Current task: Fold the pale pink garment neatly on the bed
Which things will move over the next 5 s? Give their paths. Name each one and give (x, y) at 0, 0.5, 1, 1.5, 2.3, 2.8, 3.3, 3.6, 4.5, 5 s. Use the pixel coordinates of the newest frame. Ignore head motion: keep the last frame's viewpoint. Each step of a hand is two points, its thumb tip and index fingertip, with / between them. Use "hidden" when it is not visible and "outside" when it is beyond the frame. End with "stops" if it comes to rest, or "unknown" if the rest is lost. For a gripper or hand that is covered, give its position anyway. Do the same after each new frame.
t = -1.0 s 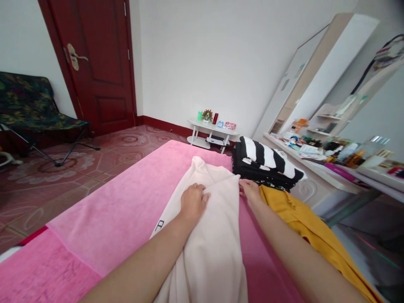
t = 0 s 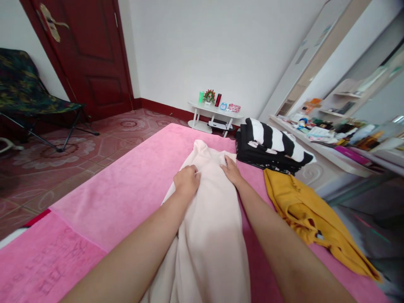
pale pink sweatshirt: (208, 219) (200, 242) (202, 264) outside (199, 263) (200, 273) outside (216, 197) (217, 200) (212, 192)
left hand: (199, 174)/(196, 174) (197, 182)/(197, 173) (177, 270)/(207, 288) outside outside outside unknown
right hand: (222, 165)/(224, 157) (233, 199)/(232, 186) (253, 279)/(242, 239) outside outside/(215, 281) outside/(219, 287) unknown

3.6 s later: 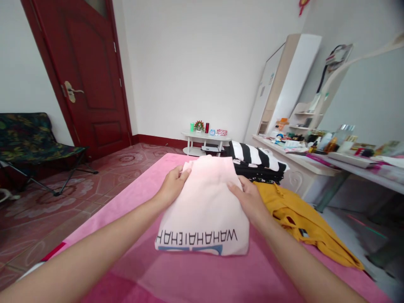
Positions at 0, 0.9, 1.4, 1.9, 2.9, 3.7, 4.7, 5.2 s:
pale pink sweatshirt: (205, 206) (210, 212) (207, 209) (203, 209) (211, 172) (217, 204) stops
left hand: (190, 171)/(190, 176) (211, 178)/(212, 171) (205, 189)/(202, 177) (202, 203)/(194, 192) (201, 153)/(188, 138) (212, 178)/(218, 170) (215, 202)/(222, 200) (214, 202)/(222, 202)
right hand: (229, 185)/(226, 181) (226, 180)/(229, 175) (211, 189)/(215, 180) (210, 198)/(206, 186) (228, 159)/(234, 152) (241, 174)/(237, 163) (237, 179)/(235, 182) (234, 181)/(233, 182)

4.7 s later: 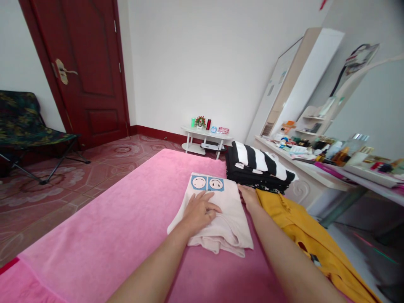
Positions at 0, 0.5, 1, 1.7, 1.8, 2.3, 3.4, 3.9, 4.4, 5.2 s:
pale pink sweatshirt: (215, 212) (212, 214) (210, 213) (215, 219) (212, 216) (215, 215) (213, 213) (226, 214) (222, 204) (343, 197)
left hand: (212, 213)/(221, 212) (212, 213)/(221, 214) (211, 208)/(217, 200) (205, 227)/(201, 222) (194, 213)/(185, 213) (199, 209)/(191, 207) (191, 207)/(187, 204) (216, 215)/(214, 199) (224, 241)/(234, 225) (209, 221)/(213, 220)
right hand: (239, 186)/(236, 188) (235, 187)/(234, 187) (230, 216)/(229, 205) (244, 226)/(232, 223) (245, 223)/(240, 217) (238, 219)/(245, 209) (239, 220)/(242, 210) (243, 216)/(247, 205) (216, 207)/(221, 197) (349, 208)/(351, 203)

